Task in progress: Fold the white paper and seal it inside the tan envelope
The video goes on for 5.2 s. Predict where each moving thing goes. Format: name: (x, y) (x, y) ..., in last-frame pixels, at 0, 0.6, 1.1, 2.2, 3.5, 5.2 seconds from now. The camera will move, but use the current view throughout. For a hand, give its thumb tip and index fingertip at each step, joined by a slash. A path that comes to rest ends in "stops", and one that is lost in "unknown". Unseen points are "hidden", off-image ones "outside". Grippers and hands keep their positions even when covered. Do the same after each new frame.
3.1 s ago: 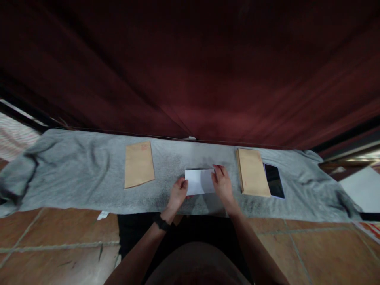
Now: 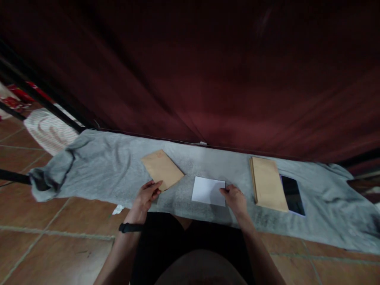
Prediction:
folded white paper: (209, 191) (228, 184) stops
tan envelope: hidden (185, 180) (189, 182) (190, 183) (196, 187) (194, 192)
right hand: (223, 189)/(225, 191) (245, 188)/(245, 188) (217, 190)/(212, 186) (213, 185)/(211, 184) (216, 186)/(211, 187) unknown

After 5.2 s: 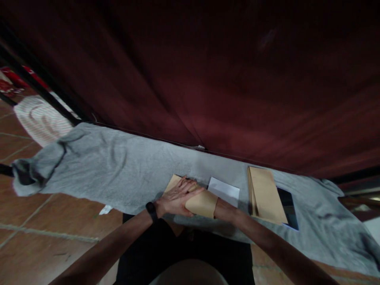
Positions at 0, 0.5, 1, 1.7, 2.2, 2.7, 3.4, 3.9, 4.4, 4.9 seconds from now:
folded white paper: (224, 192) (224, 192) (224, 192) (226, 193) (234, 191) (230, 195) (222, 193) hidden hidden hidden
left hand: (191, 217)/(203, 189) (189, 217)/(202, 189) (192, 213)/(202, 186) (192, 206)/(192, 182) (192, 205)/(192, 181) (193, 206)/(192, 181) (194, 208)/(196, 182) (196, 209)/(201, 183) stops

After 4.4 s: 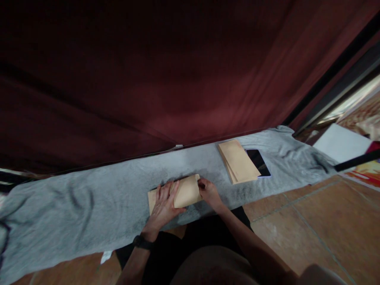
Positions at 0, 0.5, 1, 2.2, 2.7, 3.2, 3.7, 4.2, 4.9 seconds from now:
tan envelope: (175, 195) (176, 195) (181, 182) (185, 178) (184, 177) (185, 179) (183, 178) stops
left hand: (184, 206)/(178, 182) (183, 207)/(179, 182) (183, 200)/(180, 182) (186, 192)/(183, 191) (178, 184)/(177, 178) (186, 164)/(187, 156) (194, 177)/(194, 167) (199, 196)/(202, 183) (196, 211)/(196, 199)
right hand: (199, 189)/(195, 188) (200, 188)/(199, 179) unknown

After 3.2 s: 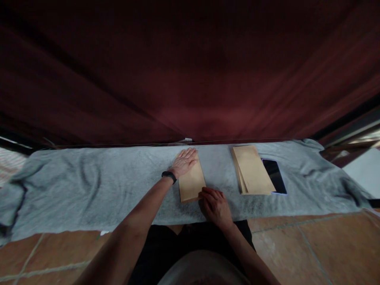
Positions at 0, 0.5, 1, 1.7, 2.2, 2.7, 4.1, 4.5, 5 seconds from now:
left hand: (195, 161)/(197, 152) (200, 177)/(203, 166) (203, 198)/(208, 185) (198, 213)/(200, 201) (197, 213)/(201, 200) (197, 213)/(199, 202) (184, 200)/(187, 199) (182, 209)/(188, 198) (185, 209)/(189, 200)
right hand: (205, 201)/(199, 194) (205, 201)/(199, 194) (206, 202)/(201, 197) (198, 194)/(190, 186) (182, 170)/(177, 163) (185, 194)/(177, 185) (202, 194)/(200, 195) (187, 216)/(184, 202) (205, 206)/(200, 195)

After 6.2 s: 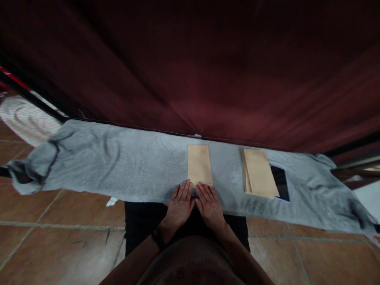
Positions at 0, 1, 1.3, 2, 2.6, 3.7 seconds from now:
tan envelope: (199, 165) (202, 162) (212, 157) (201, 169) stops
left hand: (192, 199)/(194, 185) (199, 183)/(199, 176) (206, 179)/(204, 170) (187, 184)/(190, 176) (209, 159)/(211, 151) (207, 194)/(215, 184)
right hand: (199, 199)/(197, 187) (205, 190)/(205, 181) (213, 180)/(208, 185) (206, 197)/(200, 193) (208, 201)/(201, 191) (210, 203)/(204, 197)

